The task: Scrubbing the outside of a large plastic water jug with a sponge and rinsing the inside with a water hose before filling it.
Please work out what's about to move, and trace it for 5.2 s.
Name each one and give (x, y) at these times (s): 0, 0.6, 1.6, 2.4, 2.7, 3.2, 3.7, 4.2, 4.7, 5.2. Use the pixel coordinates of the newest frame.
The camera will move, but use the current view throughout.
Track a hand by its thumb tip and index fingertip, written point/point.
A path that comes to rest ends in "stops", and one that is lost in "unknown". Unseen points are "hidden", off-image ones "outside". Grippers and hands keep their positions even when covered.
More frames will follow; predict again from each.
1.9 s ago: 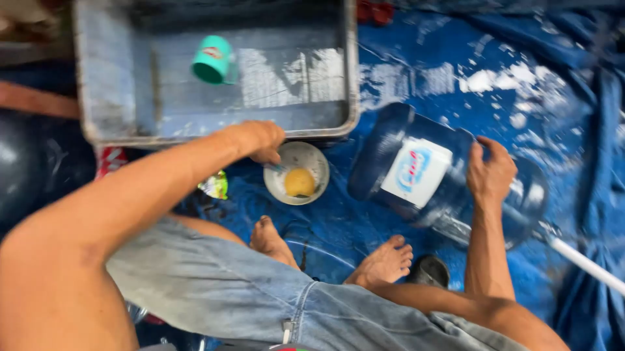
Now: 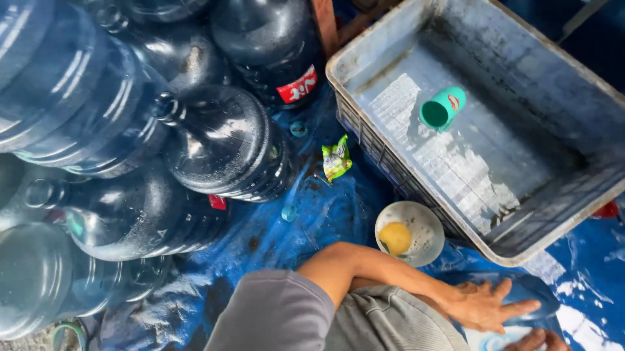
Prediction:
large blue water jug with white Club label: (513, 314) outside outside outside outside outside outside outside stops
left hand: (501, 330)/(538, 300) (492, 322)/(525, 293) (501, 326)/(538, 296) (503, 329)/(540, 297) (504, 330)/(540, 298) (506, 328)/(542, 296) (514, 327)/(549, 293) (514, 327)/(549, 294) (512, 328)/(548, 295) (509, 328)/(546, 296)
right hand: (542, 321)/(543, 330) (536, 335)/(543, 327) (513, 345)/(535, 342) outside/(550, 345) outside/(549, 347) outside/(539, 346) outside outside stops

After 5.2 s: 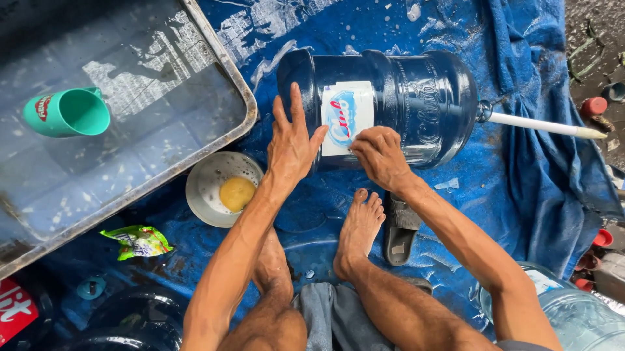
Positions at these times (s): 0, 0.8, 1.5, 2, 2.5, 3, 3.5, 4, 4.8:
right hand: (352, 152)/(352, 145) (349, 151)/(351, 147) (348, 156)/(351, 148) (351, 153)/(353, 148) (323, 116)/(321, 110) (322, 114)/(327, 114) (331, 111)/(332, 110) (322, 118)/(325, 115) (339, 118)/(333, 111)

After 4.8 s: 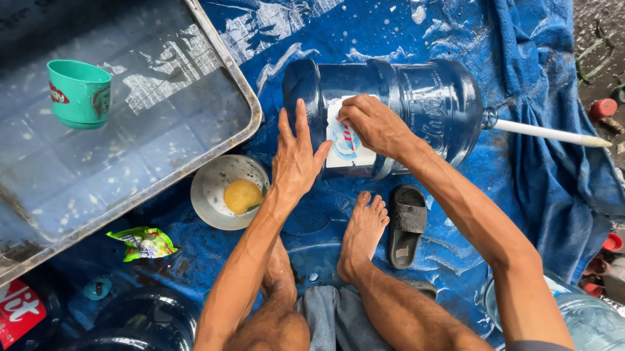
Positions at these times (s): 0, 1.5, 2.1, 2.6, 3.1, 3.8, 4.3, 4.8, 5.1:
right hand: (343, 124)/(337, 117) (329, 134)/(328, 125) (337, 134)/(336, 125) (340, 137)/(340, 129) (324, 133)/(334, 130) (343, 141)/(340, 128) (330, 135)/(333, 128) (330, 137)/(335, 128) (357, 135)/(354, 128)

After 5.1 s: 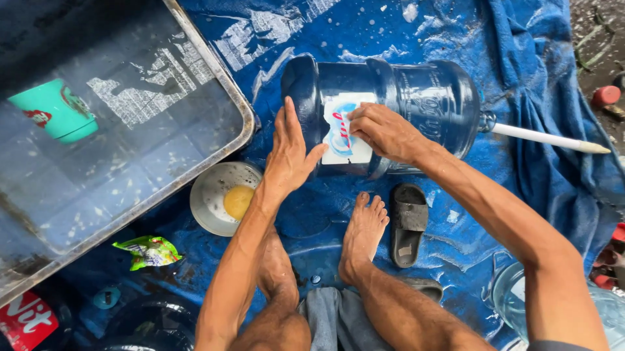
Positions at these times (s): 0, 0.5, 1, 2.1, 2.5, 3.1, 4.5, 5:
left hand: (325, 148)/(287, 99) (327, 154)/(290, 96) (326, 152)/(289, 91) (327, 154)/(290, 93) (328, 155)/(291, 96) (327, 155)/(290, 95) (322, 164)/(288, 91) (322, 161)/(287, 88)
right hand: (353, 138)/(349, 132) (325, 141)/(324, 135) (363, 135)/(363, 129) (347, 132)/(349, 127) (323, 143)/(326, 135) (328, 145)/(330, 138) (329, 149)/(335, 142) (339, 158)/(338, 146)

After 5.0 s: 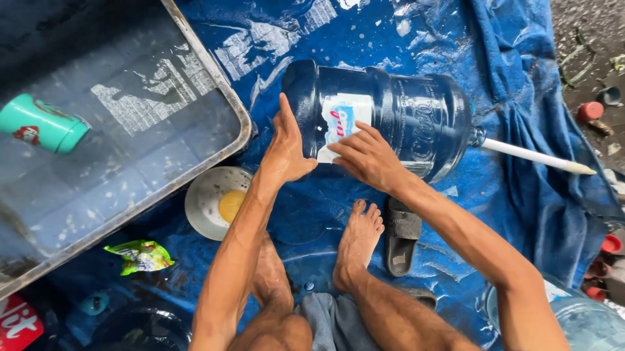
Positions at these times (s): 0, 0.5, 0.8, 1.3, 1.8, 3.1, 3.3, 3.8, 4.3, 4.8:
green plastic mug with red logo: (43, 124) (43, 124) (43, 124) (43, 124) (43, 124) (43, 124) (43, 124) (43, 124) (90, 141) (158, 148)
left hand: (316, 162)/(283, 90) (316, 163)/(282, 91) (317, 161)/(282, 89) (317, 163)/(281, 89) (318, 163)/(281, 88) (109, 109)/(127, 109) (130, 115)/(145, 117) (197, 78)/(203, 65) (105, 141)/(77, 128) (179, 154)/(146, 113)
right hand: (333, 160)/(332, 148) (326, 153)/(327, 149) (349, 174)/(347, 169) (322, 153)/(323, 150) (325, 174)/(328, 170) (302, 223)/(319, 215) (318, 150)/(313, 144) (331, 99)/(336, 69) (323, 113)/(319, 95) (353, 103)/(337, 95)

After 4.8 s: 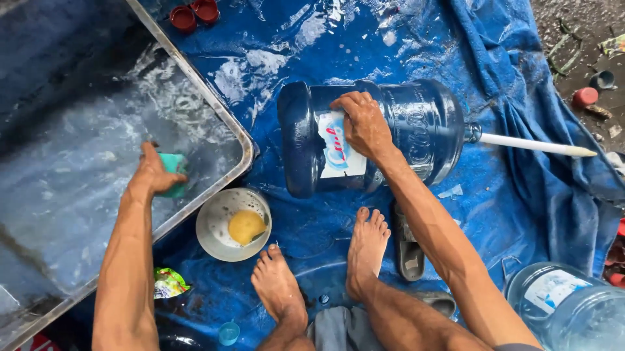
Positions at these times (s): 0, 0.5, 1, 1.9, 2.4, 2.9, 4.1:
green plastic mug with red logo: (168, 175) (222, 132) (301, 119) (181, 163) stops
left hand: (187, 178)/(154, 144) (239, 160)/(201, 101) (289, 144)/(322, 94) (221, 137)/(184, 112) (329, 154)/(315, 123) (330, 152)/(314, 121) (326, 124)/(332, 121)
right hand: (348, 113)/(332, 107) (338, 112)/(333, 110) (329, 117)/(338, 121) (334, 124)/(336, 123) (329, 123)/(336, 124) (330, 120)/(337, 120) (358, 116)/(353, 111)

